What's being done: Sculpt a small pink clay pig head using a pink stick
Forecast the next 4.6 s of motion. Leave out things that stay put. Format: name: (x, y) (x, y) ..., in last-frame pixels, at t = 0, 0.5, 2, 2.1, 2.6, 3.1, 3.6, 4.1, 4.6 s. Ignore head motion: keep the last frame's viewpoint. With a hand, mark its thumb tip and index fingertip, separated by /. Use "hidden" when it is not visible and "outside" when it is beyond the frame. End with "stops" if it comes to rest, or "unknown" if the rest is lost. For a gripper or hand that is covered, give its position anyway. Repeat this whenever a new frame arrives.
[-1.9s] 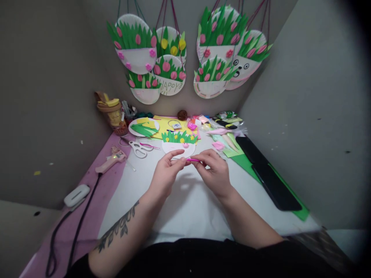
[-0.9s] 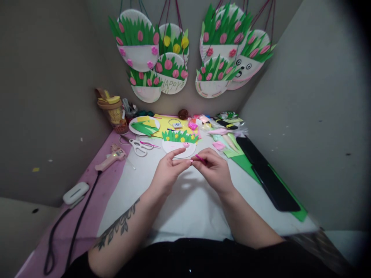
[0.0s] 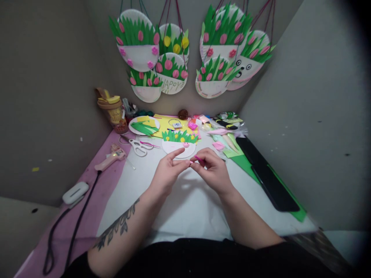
left hand: (195, 161)/(184, 148) (193, 160)/(183, 148) (194, 162)/(182, 148) (194, 161)/(182, 148) (193, 161)/(182, 148) (189, 158)/(181, 150) (188, 157)/(179, 150) (191, 161)/(179, 150) (191, 159)/(179, 150)

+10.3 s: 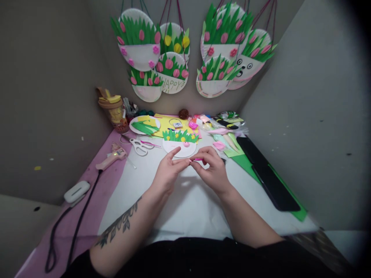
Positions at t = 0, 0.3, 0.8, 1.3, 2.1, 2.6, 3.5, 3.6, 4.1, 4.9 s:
pink sculpting stick: (198, 159) (198, 161) (197, 159) (198, 159) (197, 160) (197, 160) (198, 160) (198, 160) (198, 160) (213, 152)
left hand: (192, 159)/(180, 148) (192, 160)/(179, 148) (192, 160)/(178, 147) (192, 160)/(178, 147) (191, 158)/(179, 148) (190, 158)/(179, 148) (193, 160)/(179, 147) (193, 160)/(179, 147) (193, 160)/(179, 147) (186, 151)/(182, 156)
right hand: (193, 161)/(191, 160) (192, 162)/(190, 159) (192, 162)/(189, 159) (192, 162)/(190, 161) (192, 162)/(189, 160) (192, 161)/(189, 160) (192, 161)/(189, 160) (192, 162)/(189, 159) (193, 162)/(190, 160) (206, 150)/(204, 151)

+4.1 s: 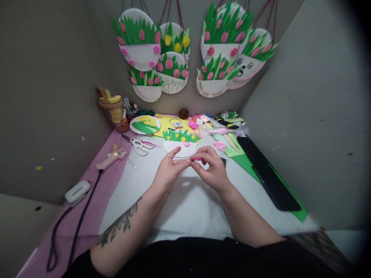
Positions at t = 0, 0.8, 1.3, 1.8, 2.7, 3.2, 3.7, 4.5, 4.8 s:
pink sculpting stick: (198, 160) (213, 152) (208, 161) (184, 181) (181, 187) (182, 192) (187, 195) (185, 187) (185, 190)
left hand: (193, 160)/(179, 147) (186, 151)/(182, 155) (194, 157)/(191, 162) (172, 148)/(191, 150) (157, 147)/(178, 144) (157, 147)/(178, 144) (158, 148)/(177, 144) (156, 149)/(176, 143) (155, 150)/(176, 142)
right hand: (193, 162)/(190, 159) (206, 150)/(204, 150) (200, 161)/(196, 157) (188, 172)/(179, 169) (177, 185)/(172, 171) (177, 186)/(171, 173) (178, 184)/(172, 174) (176, 182)/(172, 164) (176, 186)/(171, 168)

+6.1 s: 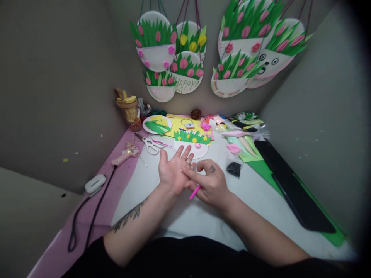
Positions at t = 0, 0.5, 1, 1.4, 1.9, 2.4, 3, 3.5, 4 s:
pink sculpting stick: (195, 192) (199, 193) (195, 193) (197, 194) (198, 193) (195, 191) (195, 196) (197, 194) (197, 200)
right hand: (186, 185)/(182, 171) (188, 186)/(185, 167) (186, 183)/(185, 168) (185, 188)/(182, 171) (185, 186)/(181, 169) (183, 188)/(180, 168) (183, 189)/(180, 167) (185, 187)/(184, 162) (186, 191)/(181, 169)

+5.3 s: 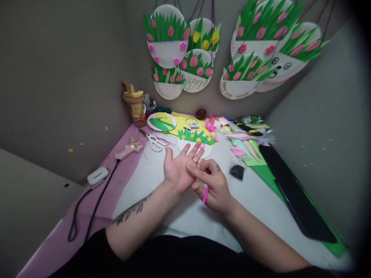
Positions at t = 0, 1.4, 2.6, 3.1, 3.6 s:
left hand: (168, 146)/(189, 141) (175, 147)/(198, 146) (171, 146)/(195, 143) stops
right hand: (193, 185)/(187, 165) (200, 179)/(194, 170) (192, 190)/(187, 172) (193, 190)/(188, 172) (196, 181)/(189, 171)

